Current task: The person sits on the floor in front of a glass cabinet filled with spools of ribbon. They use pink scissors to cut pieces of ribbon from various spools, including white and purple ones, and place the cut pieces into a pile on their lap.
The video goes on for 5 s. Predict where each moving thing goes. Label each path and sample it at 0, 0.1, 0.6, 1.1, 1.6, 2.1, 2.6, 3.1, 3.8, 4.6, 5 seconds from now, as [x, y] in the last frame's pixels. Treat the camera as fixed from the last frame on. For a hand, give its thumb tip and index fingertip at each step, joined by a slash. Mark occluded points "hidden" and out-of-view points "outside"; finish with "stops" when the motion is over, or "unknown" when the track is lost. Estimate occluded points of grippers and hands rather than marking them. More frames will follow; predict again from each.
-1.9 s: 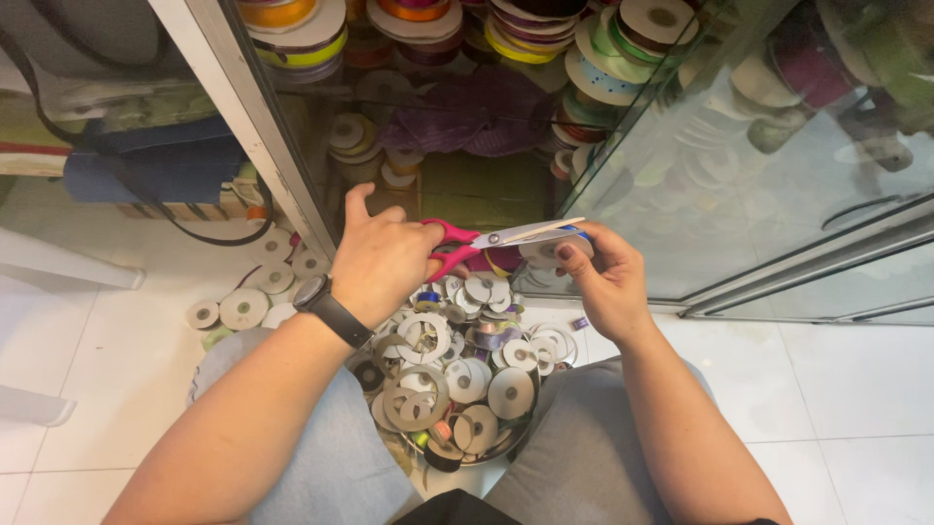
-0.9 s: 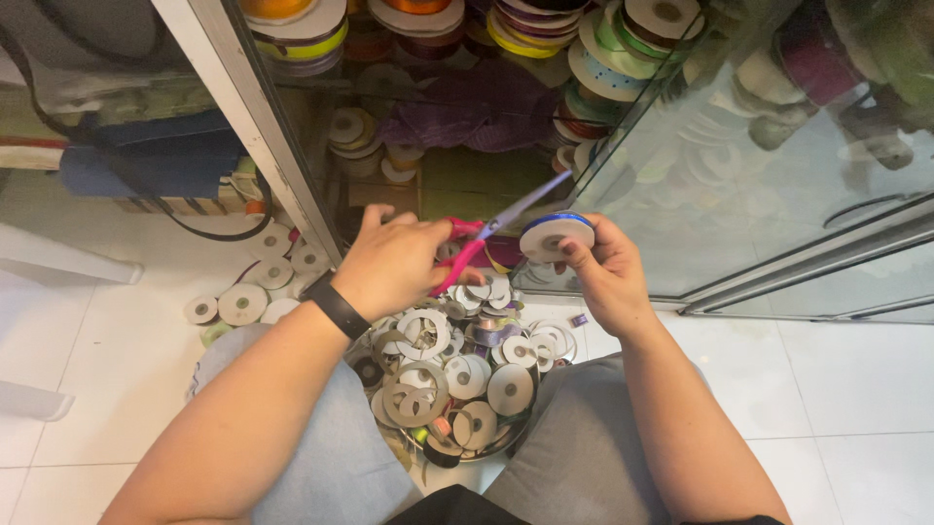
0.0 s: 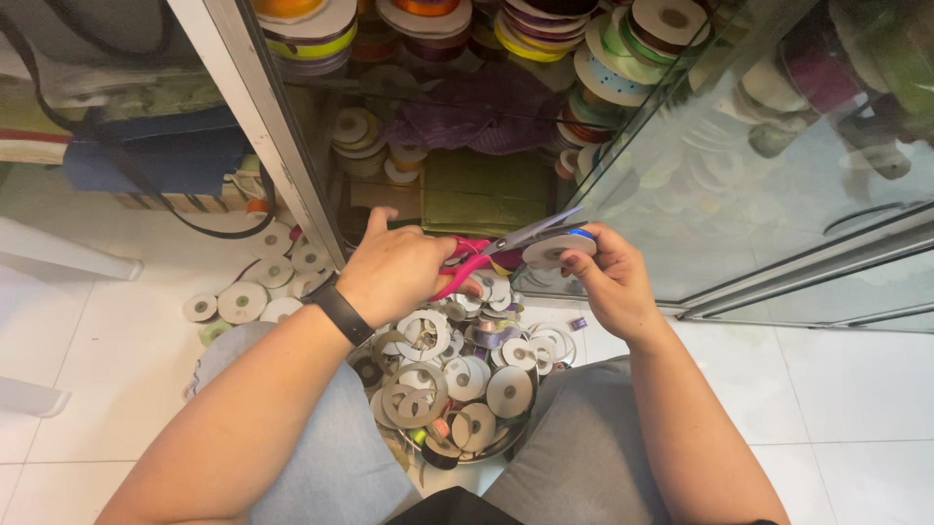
small blue ribbon spool: [559, 248] [560, 249] [561, 254] [549, 268] [558, 263] [558, 257] [556, 261] [558, 260] [563, 261] [552, 267] [558, 268]
left hand: [453, 283]/[444, 275] [453, 283]/[444, 275] [440, 280]/[430, 279] [439, 282]/[436, 264] [435, 278]/[424, 272] [468, 291]/[445, 270] [458, 291]/[449, 273] [443, 287]/[439, 275] [440, 282]/[429, 279] stops
right hand: [566, 253]/[562, 242] [568, 252]/[562, 242] [567, 256]/[563, 244] [547, 272]/[539, 258] [558, 263]/[556, 253] [556, 261]/[561, 242] [552, 265]/[557, 248] [556, 263]/[560, 246] [562, 262]/[569, 248] [546, 272]/[548, 261] [552, 271]/[555, 259]

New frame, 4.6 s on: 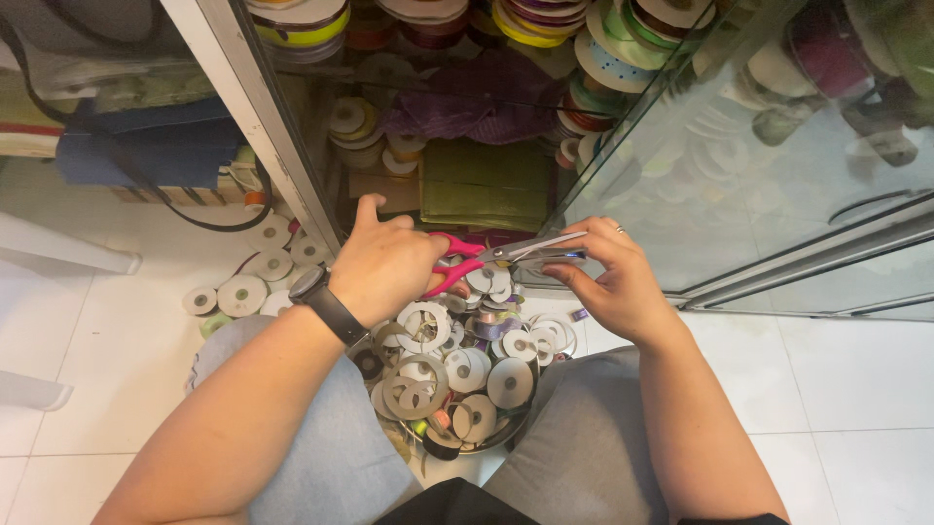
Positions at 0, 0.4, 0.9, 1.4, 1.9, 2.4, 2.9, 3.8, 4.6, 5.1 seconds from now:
pink-handled scissors: [490, 255] [489, 252] [488, 250] [492, 255] [490, 257] [493, 262] [493, 262] [499, 269] [487, 209] [494, 211]
small blue ribbon spool: [552, 258] [558, 259] [563, 255] [559, 264] [561, 266] [561, 273] [569, 270] [572, 279] [540, 264] [506, 252]
left hand: [437, 278]/[429, 265] [436, 275]/[427, 267] [434, 275]/[424, 266] [438, 279]/[431, 265] [433, 276]/[427, 268] [436, 281]/[433, 266] [438, 280]/[428, 274] [446, 286]/[439, 275] [522, 272]/[514, 263] [490, 266]/[467, 256]
right hand: [545, 263]/[547, 251] [551, 262]/[554, 249] [557, 257]/[560, 245] [544, 269]/[551, 254] [548, 272]/[556, 259] [538, 283]/[546, 271] [548, 279]/[557, 263] [541, 280]/[549, 275] [528, 266]/[534, 267] [499, 271]/[511, 222]

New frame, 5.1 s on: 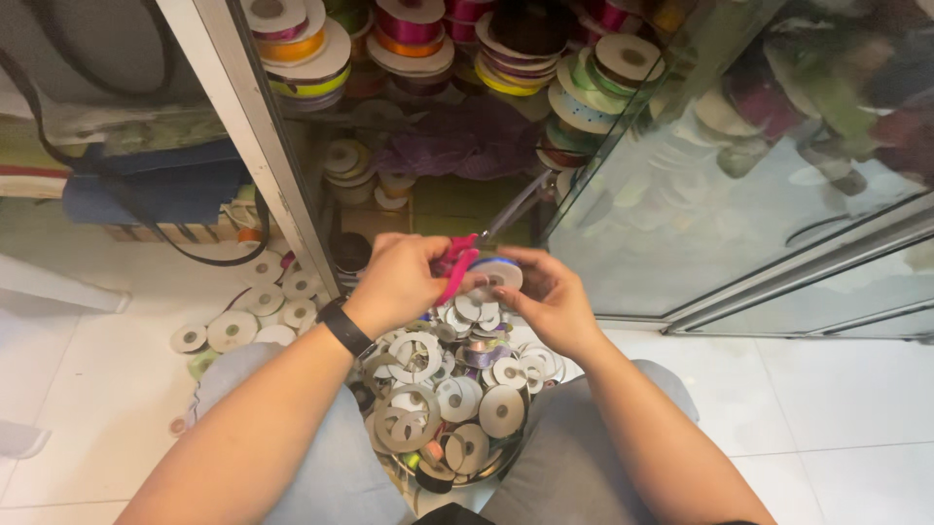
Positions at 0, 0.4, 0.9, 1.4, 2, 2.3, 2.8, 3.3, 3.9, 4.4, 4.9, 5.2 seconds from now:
pink-handled scissors: [483, 239] [394, 181] [420, 210] [467, 200] [495, 246] [517, 250] [512, 275] [523, 228] [486, 195] [488, 194] stops
small blue ribbon spool: [495, 277] [531, 45] [583, 52] [628, 57] stops
purple cloth: [458, 143] [458, 143] [458, 143] [458, 143] [458, 143] [458, 143] [459, 141] [379, 149] [355, 324] [368, 315] [349, 324] [337, 327]
left hand: [481, 289]/[459, 281] [436, 213]/[425, 212] [431, 258]/[397, 244] [422, 225]/[417, 219] [457, 252]/[457, 249] [494, 262]/[504, 243] [510, 171]/[486, 158] [392, 189]/[395, 191] [361, 301]/[385, 305] [358, 297]/[370, 302] [359, 296]/[354, 300] [359, 307]/[353, 307]
right hand: [489, 295]/[498, 250] [535, 79]/[525, 72] [577, 63]/[569, 41] [505, 284]/[485, 280] [484, 289]/[491, 226] [491, 290]/[494, 277] [506, 310]/[498, 298] [510, 258]/[505, 218] [492, 207]/[483, 173] [520, 222]/[482, 184] [443, 271]/[425, 258] [420, 315]/[405, 302]

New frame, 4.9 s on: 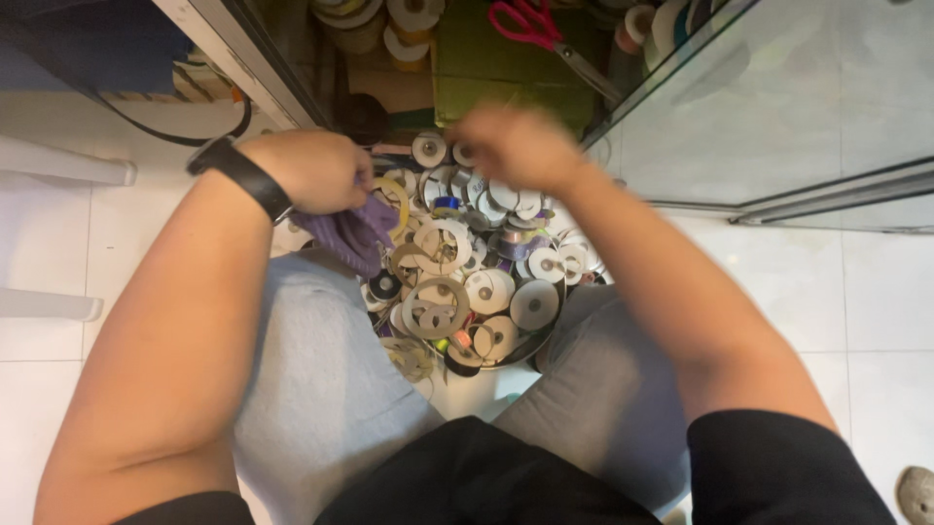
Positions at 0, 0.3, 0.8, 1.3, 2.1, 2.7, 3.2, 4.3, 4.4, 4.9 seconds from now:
purple cloth: [350, 233] [335, 244] [354, 220] [366, 152] [510, 117] [515, 125] [423, 137] [420, 172] [419, 176] [442, 148]
small white spool of purple ribbon: [429, 149] [429, 149] [449, 149] [481, 148] [526, 125] [520, 124] [515, 122] outside outside hidden
left hand: [360, 198]/[357, 198] [362, 213]/[356, 208] [341, 202]/[345, 199] [379, 131]/[370, 92] [473, 168]/[496, 150] [502, 160]/[524, 131] [425, 130]/[438, 100] [427, 146]/[445, 127] [424, 147]/[443, 125] [429, 136]/[448, 118]
right hand: [472, 155]/[448, 136] [445, 200]/[427, 182] [423, 164]/[413, 153] [489, 104]/[459, 123] [539, 91]/[502, 118] [485, 176]/[517, 48] [483, 160]/[521, 77] outside outside [457, 183]/[471, 86]

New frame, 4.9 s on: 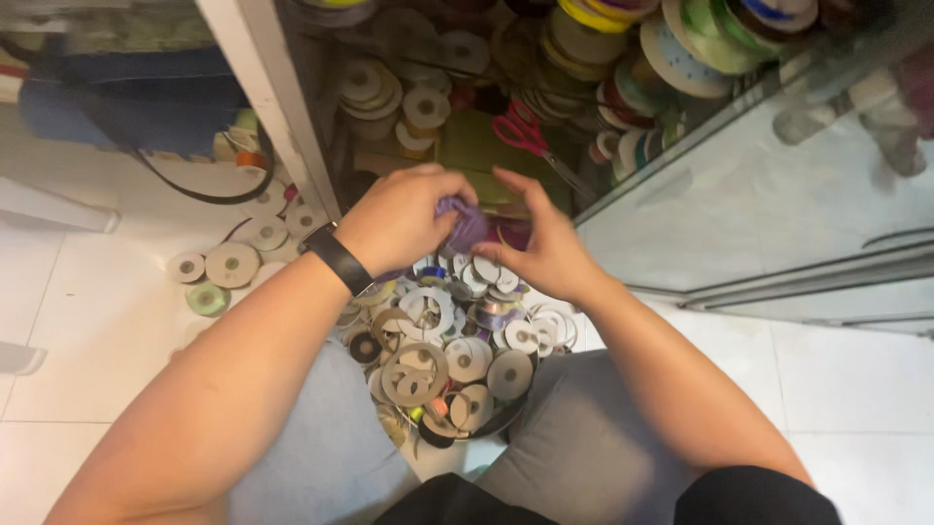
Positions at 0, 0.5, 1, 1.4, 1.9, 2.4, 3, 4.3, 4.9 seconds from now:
purple cloth: [458, 225] [495, 202] [477, 140] [406, 128] [406, 128] [406, 128] [406, 128] [406, 128] [414, 110]
left hand: [451, 214]/[467, 202] [500, 254]/[494, 180] [496, 170]/[502, 165] [488, 257]/[485, 260] [410, 233]/[404, 233] [398, 216]/[390, 200] [506, 330]/[494, 283] unknown
right hand: [471, 253]/[488, 180] [498, 207]/[492, 199] [529, 297]/[522, 254] [535, 335]/[519, 294] [527, 320]/[513, 283] [533, 324]/[522, 286] [550, 312]/[545, 259] [547, 326]/[531, 281] [530, 325]/[518, 281]

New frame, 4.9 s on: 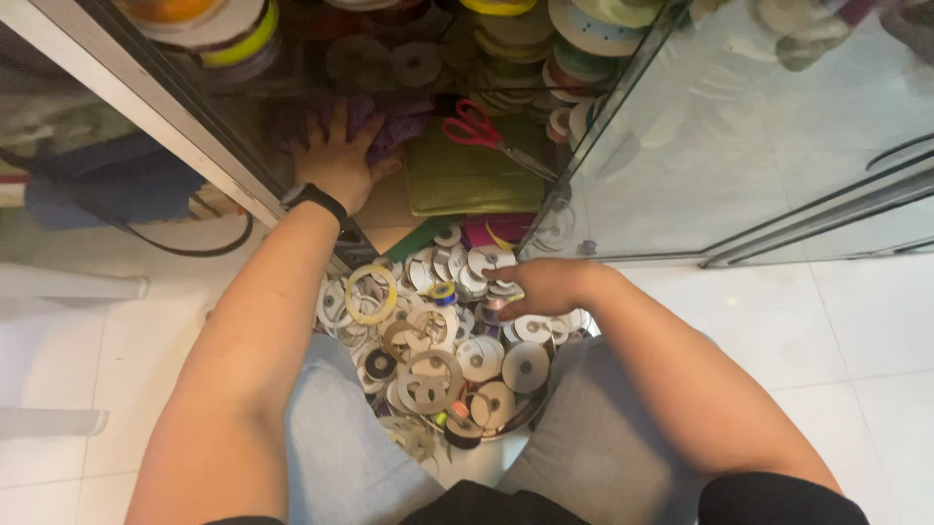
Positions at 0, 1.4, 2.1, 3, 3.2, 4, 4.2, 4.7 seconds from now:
pink-handled scissors: [502, 146] [502, 146] [502, 146] [488, 157] [465, 207] [486, 365] [489, 361] [475, 246]
purple cloth: [355, 128] [376, 129] [376, 137] [362, 141] [369, 143] [432, 173] [396, 165] [319, 148]
left hand: [399, 158]/[376, 114] [399, 170]/[382, 121] [394, 201]/[385, 121] [351, 133]/[345, 92] [366, 131]/[343, 106] [414, 163]/[439, 149] [366, 134]/[372, 114] [465, 273]/[457, 220]
right hand: [499, 316]/[487, 273] [497, 320]/[485, 273] [495, 319]/[477, 276] [517, 177]/[483, 154] [501, 217]/[465, 203] [512, 352]/[483, 361] [516, 348]/[487, 358] [487, 259]/[468, 230]

